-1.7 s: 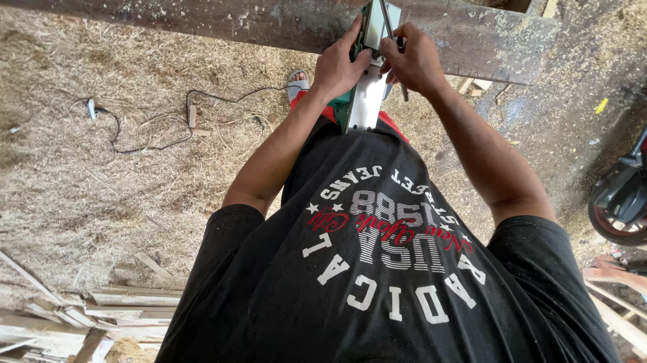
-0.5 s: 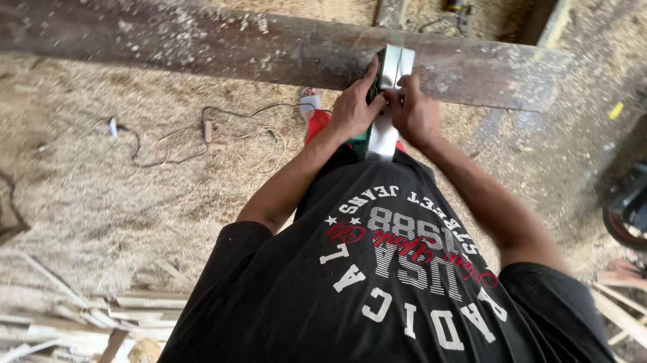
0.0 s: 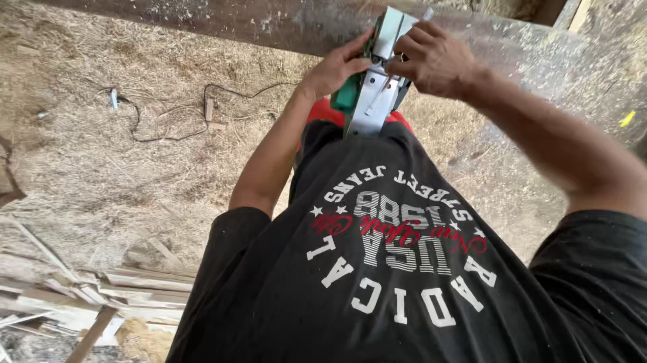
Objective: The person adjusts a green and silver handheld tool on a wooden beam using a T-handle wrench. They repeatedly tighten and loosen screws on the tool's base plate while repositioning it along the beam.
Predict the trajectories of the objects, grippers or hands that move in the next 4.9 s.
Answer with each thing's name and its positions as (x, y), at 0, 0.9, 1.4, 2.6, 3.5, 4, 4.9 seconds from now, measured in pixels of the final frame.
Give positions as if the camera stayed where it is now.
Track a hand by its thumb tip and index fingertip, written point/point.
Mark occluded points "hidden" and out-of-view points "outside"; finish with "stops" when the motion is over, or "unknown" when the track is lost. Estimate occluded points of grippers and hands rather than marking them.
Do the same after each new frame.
metal T-handle wrench: (400, 63) (398, 59) (407, 62) (379, 53) (393, 46) (408, 62) (392, 55)
left hand: (373, 57)/(374, 22) (379, 63)/(378, 28) (379, 61)/(384, 37) (377, 77)/(369, 19) (376, 55)/(379, 24) (375, 52)/(373, 21) (381, 51)/(385, 29)
right hand: (404, 64)/(387, 65) (393, 46)/(401, 53) (394, 50)/(397, 50) (392, 62)/(371, 68) (387, 52)/(384, 47) (395, 48)/(406, 43) (399, 57)/(391, 49)

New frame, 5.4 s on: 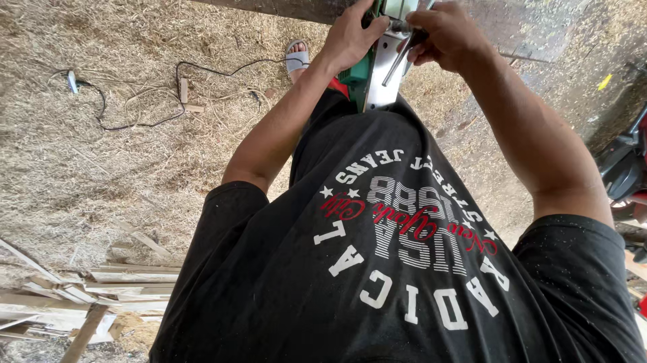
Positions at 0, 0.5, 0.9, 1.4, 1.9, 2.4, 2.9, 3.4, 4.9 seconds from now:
green and silver electric planer: (387, 46) (388, 48) (387, 49) (382, 43) (382, 37) (384, 23) (379, 30) (390, 27) (376, 22)
metal T-handle wrench: (412, 36) (415, 22) (424, 42) (412, 32) (480, 9) (497, 10) stops
left hand: (385, 22)/outside (388, 26)/outside (385, 25)/outside (379, 23)/outside (372, 12)/(376, 8) outside (371, 5)/(376, 6) (386, 7)/(386, 2) outside
right hand: (412, 19)/(404, 25) (411, 21)/(402, 16) (426, 29)/(418, 35) (423, 37)/(406, 31) (469, 8)/outside (407, 12)/(415, 11) (405, 15)/(404, 10) (408, 16)/(414, 14) (387, 13)/(392, 10)

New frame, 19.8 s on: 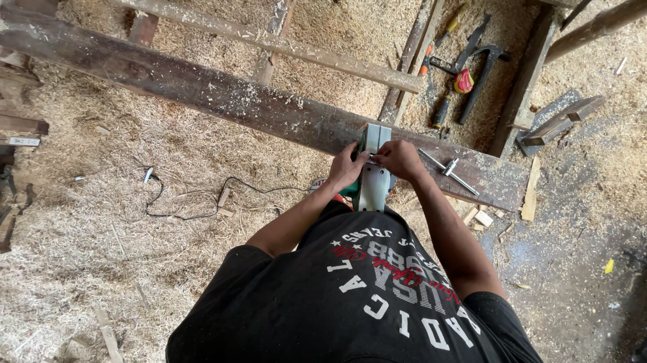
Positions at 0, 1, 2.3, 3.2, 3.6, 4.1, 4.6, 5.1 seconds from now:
left hand: (368, 150)/(358, 140) (334, 129)/(330, 130) unknown
right hand: (375, 158)/(377, 154) (409, 148)/(404, 149) (415, 157)/(415, 157) (386, 165)/(388, 164) (385, 165)/(388, 164) (401, 163)/(403, 153) (398, 164)/(401, 150) (395, 168)/(397, 154)

